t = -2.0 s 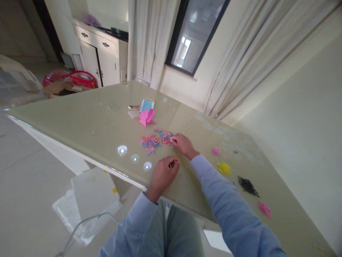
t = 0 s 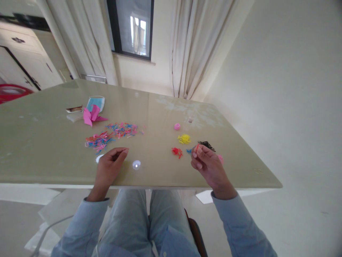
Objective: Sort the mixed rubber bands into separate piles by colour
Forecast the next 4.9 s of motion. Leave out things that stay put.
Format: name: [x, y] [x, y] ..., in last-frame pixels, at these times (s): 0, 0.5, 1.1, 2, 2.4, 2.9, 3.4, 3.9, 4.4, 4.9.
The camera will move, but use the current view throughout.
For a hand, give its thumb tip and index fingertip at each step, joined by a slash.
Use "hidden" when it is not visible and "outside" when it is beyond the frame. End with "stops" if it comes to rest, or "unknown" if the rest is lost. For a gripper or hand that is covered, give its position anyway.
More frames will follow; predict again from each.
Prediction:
orange-red rubber band: [197, 148] [185, 151] hidden hidden hidden hidden hidden hidden hidden hidden
orange-red rubber band: hidden hidden hidden hidden hidden hidden [131, 138] [185, 147] [179, 152] hidden
left hand: [128, 151]/[128, 150] [129, 151]/[128, 150] [128, 151]/[128, 151] [120, 137]/[122, 135] [120, 134]/[121, 136] [115, 132]/[117, 133] [136, 136]/[133, 145] [188, 143]/[184, 151] [177, 150]/[177, 153] [172, 152]/[173, 153]
right hand: [197, 149]/[198, 155] [187, 151]/[187, 154] [184, 155]/[182, 156] [185, 163]/[183, 164] [185, 164]/[184, 164] [185, 165]/[184, 164] [185, 164]/[184, 163] [186, 160]/[184, 161] stops

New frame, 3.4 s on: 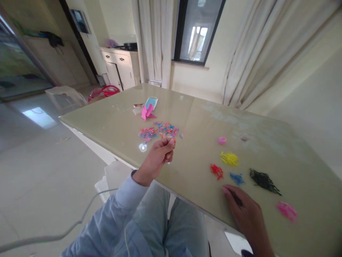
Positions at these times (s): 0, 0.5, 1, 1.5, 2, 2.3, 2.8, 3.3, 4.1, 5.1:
orange-red rubber band: [174, 141] [237, 174] [219, 172] hidden hidden hidden hidden hidden hidden hidden
red rubber band: hidden hidden hidden hidden hidden hidden hidden [162, 137] [205, 148] [257, 187]
left hand: [179, 141]/[174, 148] [244, 172]/[233, 177] [218, 169]/[217, 172] [211, 169]/[211, 170] [182, 165]/[183, 167] [182, 165]/[184, 168] [180, 162]/[183, 165] [178, 163]/[181, 167] [179, 162]/[182, 165] [181, 163]/[180, 163]
right hand: [225, 191]/[223, 188] [228, 187]/[223, 186] [229, 189]/[223, 188] [231, 189]/[226, 189] [227, 189]/[224, 189] [215, 176]/[214, 179] [169, 143]/[168, 142] [164, 138]/[164, 142] [205, 149]/[205, 157] [261, 190]/[259, 196]

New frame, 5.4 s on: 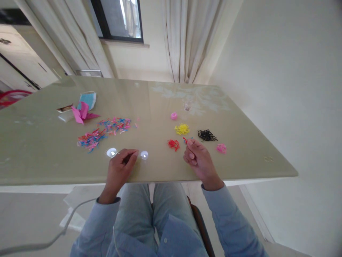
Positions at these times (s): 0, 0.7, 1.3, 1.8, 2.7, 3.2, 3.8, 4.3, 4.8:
pink rubber band: hidden hidden hidden hidden [86, 145] [147, 142] [201, 137] [224, 146] [222, 146]
left hand: [137, 154]/[138, 153] [137, 153]/[139, 154] [103, 143]/[108, 143] [79, 144]/[83, 144] [80, 147]/[89, 148] [145, 142]/[147, 140] [201, 137]/[200, 137] [221, 144]/[223, 147] [220, 143]/[221, 146]
right hand: [188, 142]/[188, 146] [178, 146]/[178, 148] [179, 154]/[178, 154] [178, 154]/[179, 153] [178, 152]/[180, 152] [179, 151]/[178, 152] [180, 153]/[179, 157] unknown

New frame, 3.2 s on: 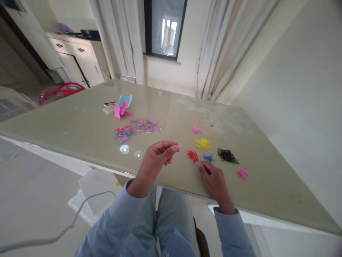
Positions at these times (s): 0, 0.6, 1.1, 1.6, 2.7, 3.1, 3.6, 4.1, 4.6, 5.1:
pink rubber band: [179, 147] [229, 156] [247, 172] [245, 171] hidden hidden hidden hidden hidden hidden
red rubber band: hidden hidden hidden hidden hidden hidden [141, 130] [145, 132] [183, 147] [192, 155]
left hand: [179, 147]/[177, 145] [230, 155]/[227, 155] [244, 169]/[245, 173] [242, 167]/[244, 172] [152, 157]/[148, 164] stops

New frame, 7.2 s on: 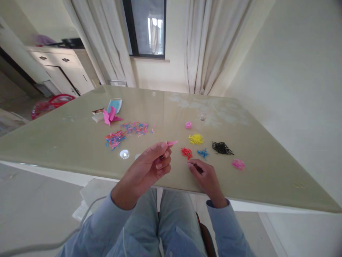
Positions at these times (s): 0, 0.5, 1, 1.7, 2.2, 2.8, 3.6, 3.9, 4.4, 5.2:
pink rubber band: [172, 143] [255, 161] [243, 162] hidden hidden hidden hidden hidden hidden hidden
bright pink rubber band: hidden hidden hidden hidden hidden [144, 129] [144, 129] [144, 133] [159, 137] [229, 162]
left hand: [168, 144]/[168, 151] [256, 159]/[253, 164] [238, 159]/[235, 162] [200, 147]/[202, 147] [154, 150]/[157, 150] [155, 152]/[159, 152] [155, 152]/[160, 152] [154, 153]/[158, 155] [154, 152]/[158, 152] [155, 151]/[156, 152]

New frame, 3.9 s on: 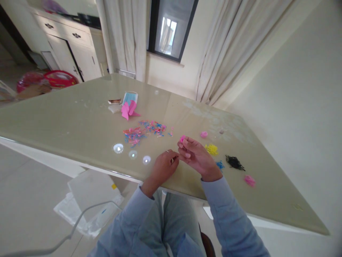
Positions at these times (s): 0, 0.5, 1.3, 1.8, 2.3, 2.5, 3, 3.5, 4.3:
bright pink rubber band: [182, 139] [202, 147] [248, 179] [252, 182] hidden hidden hidden hidden hidden
left hand: [177, 158]/[179, 160] [177, 157]/[180, 158] [179, 157]/[177, 157] [179, 157]/[177, 157] [179, 157]/[177, 156] [179, 157]/[177, 156] [178, 155]/[177, 156] [154, 142]/[155, 142] [137, 141]/[137, 142]
right hand: [182, 142]/[183, 145] [203, 150]/[201, 153] [247, 182]/[243, 181] [260, 184]/[254, 183] [259, 186]/[255, 183] [252, 186]/[248, 183] [208, 179]/[201, 176] [212, 179]/[206, 181] [206, 180]/[202, 181]

